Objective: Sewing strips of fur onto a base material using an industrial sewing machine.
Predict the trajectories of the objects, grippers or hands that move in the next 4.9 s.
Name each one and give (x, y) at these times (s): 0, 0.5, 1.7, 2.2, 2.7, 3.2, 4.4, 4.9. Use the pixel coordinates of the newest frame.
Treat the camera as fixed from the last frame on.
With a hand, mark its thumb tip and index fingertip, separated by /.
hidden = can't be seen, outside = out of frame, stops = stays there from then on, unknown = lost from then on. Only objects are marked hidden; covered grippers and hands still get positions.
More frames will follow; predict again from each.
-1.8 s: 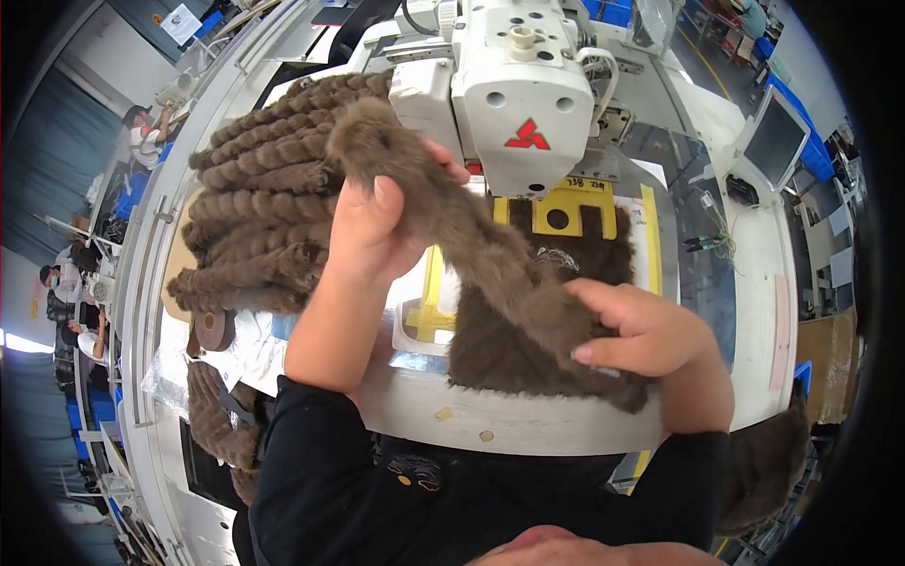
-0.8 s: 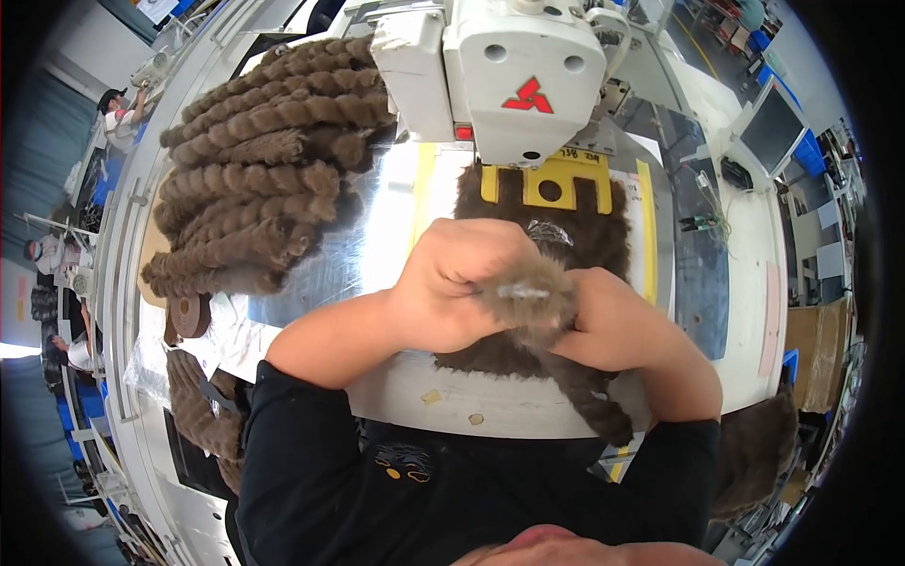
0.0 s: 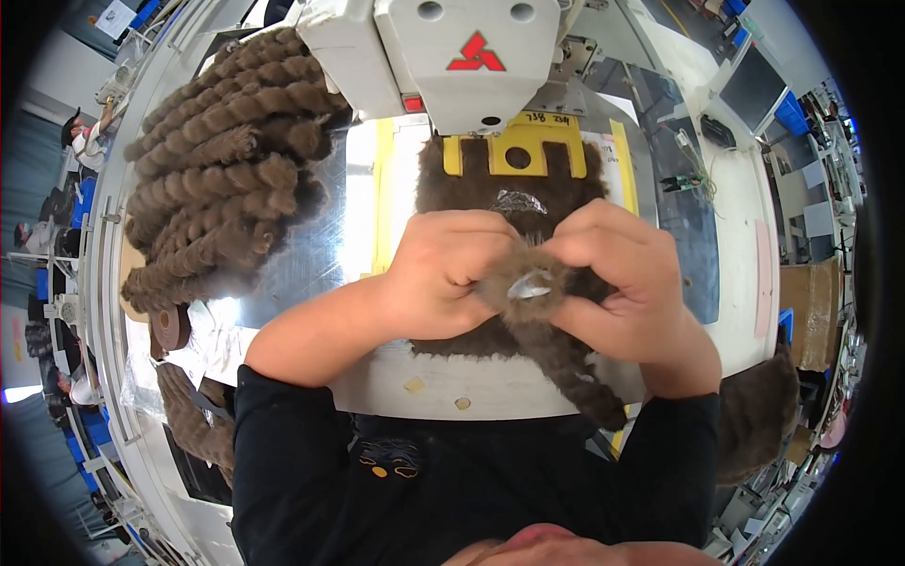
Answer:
twisted brown fur strip: (549, 340) (526, 280) (489, 283) (483, 279) (486, 275) (499, 277) (514, 261) (508, 298)
left hand: (502, 286)/(530, 262) (539, 223)/(540, 185) (464, 207)/(480, 182) (467, 199)/(473, 185) (467, 192)/(472, 179) (467, 204)/(476, 182) (458, 199)/(452, 128) (474, 276)/(470, 236)
right hand: (549, 296)/(542, 261) (556, 137)/(558, 142) (492, 154)/(501, 130) (499, 151)/(508, 152) (496, 143)/(509, 141) (514, 189)/(491, 171) (517, 262)/(546, 249) (501, 276)/(509, 262)

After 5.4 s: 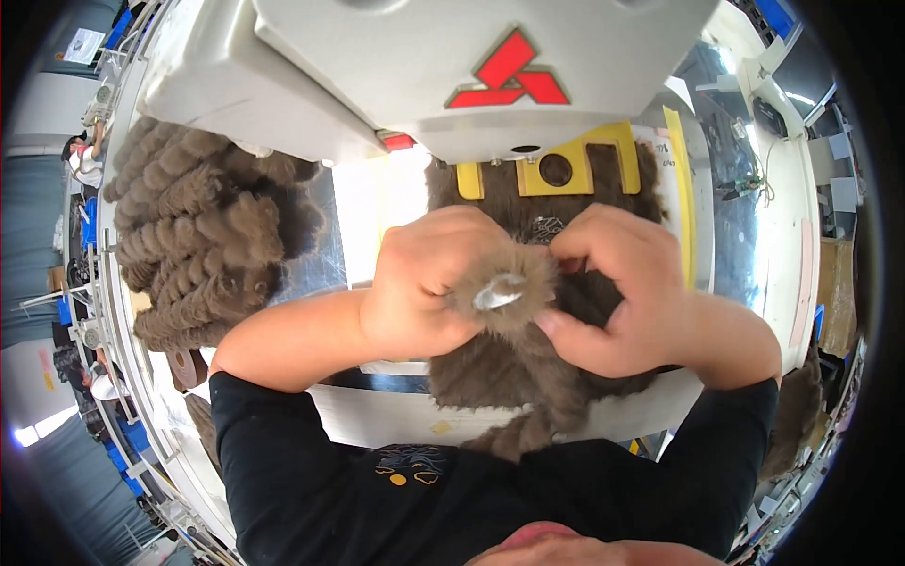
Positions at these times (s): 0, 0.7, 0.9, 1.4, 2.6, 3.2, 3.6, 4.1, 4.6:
twisted brown fur strip: (544, 361) (532, 346) (518, 344) (532, 329) (536, 326) (543, 319) (541, 321) (527, 323) (523, 321)
left hand: (513, 300)/(526, 269) (542, 276)/(519, 180) (514, 255)/(524, 187) (498, 260)/(516, 215) (509, 232)/(514, 199) (504, 229)/(509, 195) (509, 220)/(510, 203) (493, 218)/(498, 195) (487, 220)/(494, 195)
right hand: (545, 309)/(557, 268) (545, 222)/(569, 226) (526, 188)/(528, 170) (521, 179)/(525, 143) (523, 155)/(533, 116) (534, 156)/(539, 121) (527, 146)/(530, 110) (546, 206)/(518, 186) (547, 211)/(532, 197)

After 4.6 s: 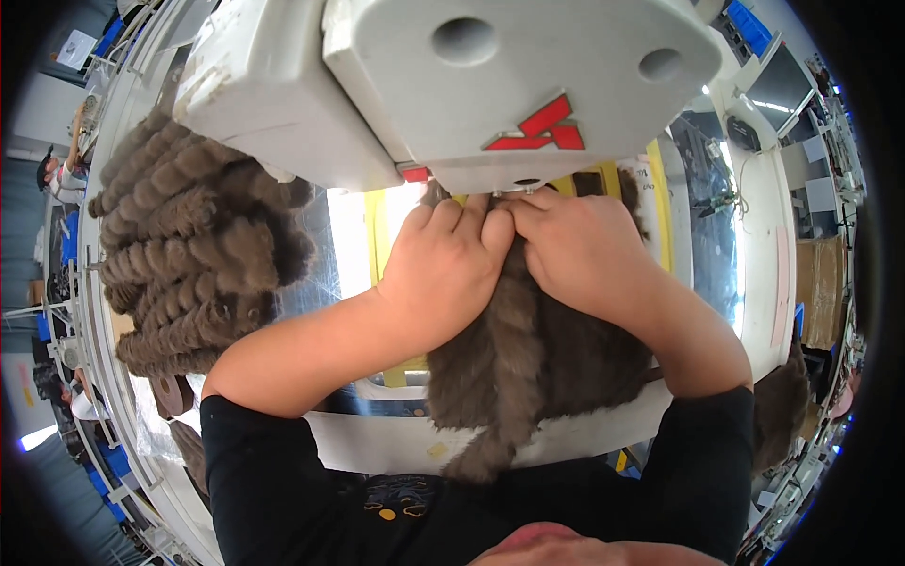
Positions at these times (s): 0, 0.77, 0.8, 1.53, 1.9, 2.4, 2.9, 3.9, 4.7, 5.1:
twisted brown fur strip: (515, 342) (517, 339) (518, 339) (522, 336) (540, 347) (548, 344) (550, 345) (544, 325) (516, 330) (503, 327)
left hand: (478, 247)/(485, 223) (470, 254)/(482, 228) (470, 255)/(482, 228) (485, 255)/(500, 220) (515, 313)/(535, 259) (522, 311)/(527, 265) (521, 307)/(528, 261) (504, 263)/(507, 221) (472, 257)/(487, 212) (451, 274)/(479, 214)
right hand: (535, 237)/(520, 224) (533, 237)/(523, 227) (533, 237)/(523, 227) (556, 230)/(525, 211) (569, 217)/(535, 202) (573, 214)/(539, 197) (573, 210)/(539, 195) (551, 164)/(546, 147) (549, 218)/(511, 198) (540, 222)/(503, 200)

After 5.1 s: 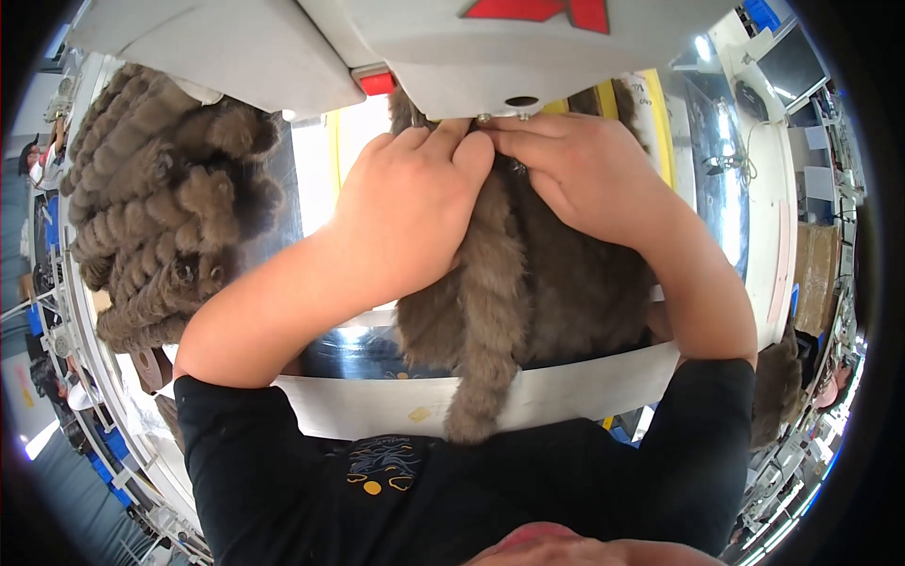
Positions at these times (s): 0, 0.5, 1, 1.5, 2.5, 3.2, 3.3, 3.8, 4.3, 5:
twisted brown fur strip: (493, 280) (490, 291) (498, 298) (500, 296) (384, 348) (318, 434) (346, 432) (416, 363) (422, 353) (432, 348)
left hand: (434, 219)/(466, 151) (428, 231)/(467, 167) (433, 265)/(474, 187) (428, 252)/(469, 190) (386, 380)/(380, 368) (358, 478)/(316, 489) (383, 490)/(368, 500) (444, 476)/(473, 474) (459, 390)/(463, 374) (482, 446)/(491, 426)
right hand: (537, 162)/(493, 136) (531, 181)/(501, 162) (530, 204)/(515, 194) (532, 199)/(513, 191) (509, 189)/(480, 169) (416, 405)/(408, 371) (392, 447)/(419, 431) (443, 416)/(469, 425) (449, 455)/(483, 447) (487, 467)/(505, 457)

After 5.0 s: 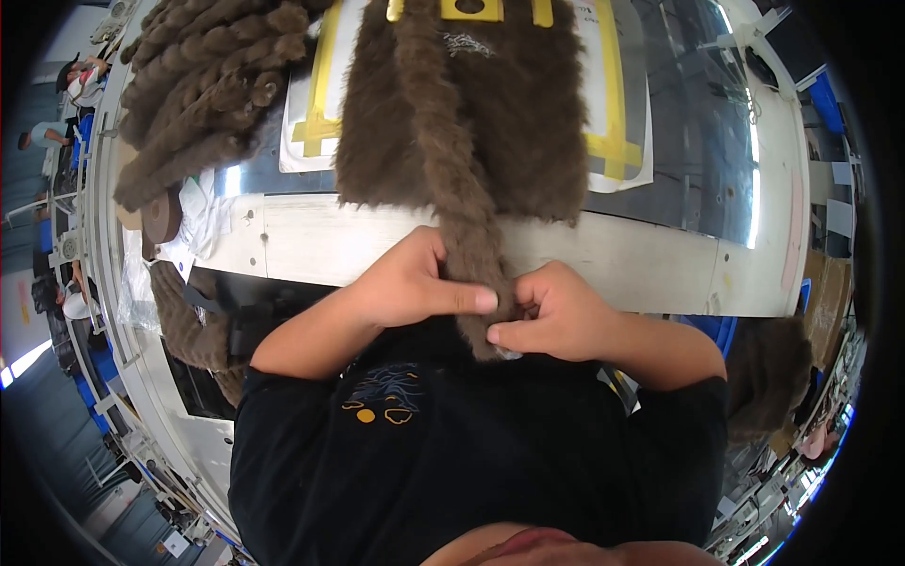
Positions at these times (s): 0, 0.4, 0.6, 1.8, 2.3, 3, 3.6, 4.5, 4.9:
twisted brown fur strip: (452, 177) (457, 169) (454, 147) (459, 118) (458, 125) (431, 132) (432, 137) (459, 134) (465, 124)
left hand: (490, 298)/(501, 280) (501, 301)/(505, 287) (517, 278)/(503, 233) (524, 228)/(518, 211) (504, 258)/(544, 226) (505, 219)/(538, 175) (509, 233)/(540, 186) (520, 235)/(533, 224) (541, 244)/(543, 226)
right hand: (490, 335)/(511, 337) (509, 335)/(532, 332) (525, 332)/(554, 328) (530, 254)/(561, 191) (541, 258)/(554, 228) (540, 246)/(567, 229) (535, 246)/(566, 241) (526, 250)/(550, 208) (539, 241)/(558, 215)

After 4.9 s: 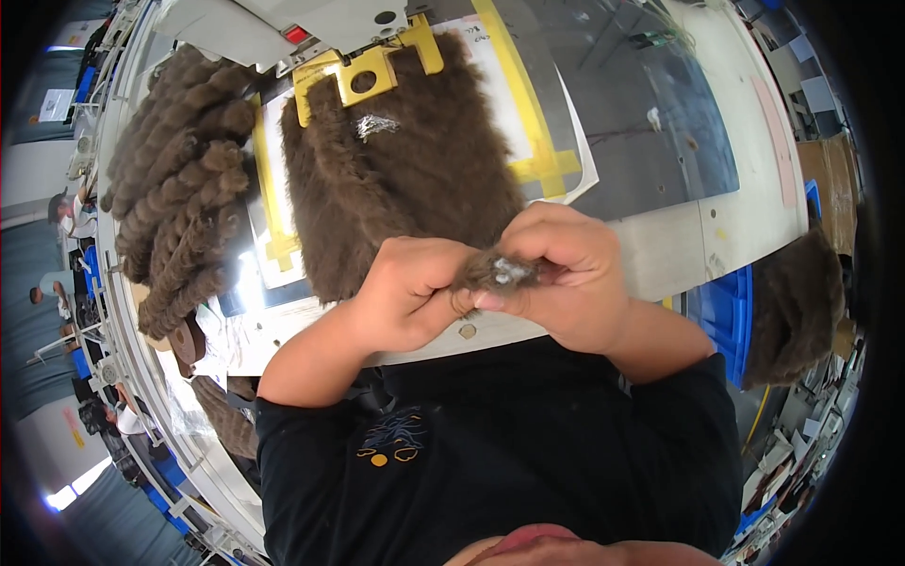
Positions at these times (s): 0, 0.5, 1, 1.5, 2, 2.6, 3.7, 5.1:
twisted brown fur strip: (379, 219) (377, 204) (433, 198) (454, 191) (439, 182) (443, 184) (429, 178) (430, 187)
left hand: (489, 297)/(487, 279) (468, 217)/(494, 174) (420, 141)/(438, 106) (421, 133)/(426, 100) (409, 118)/(415, 89) (406, 119)/(411, 100) (409, 115)/(412, 89) (410, 121)/(410, 104)
right hand: (477, 303)/(487, 273) (482, 142)/(496, 141) (432, 67)/(442, 63) (443, 78)/(446, 60) (438, 66)/(437, 44) (459, 56)/(451, 37) (468, 75)/(432, 69) (465, 81)/(439, 73)

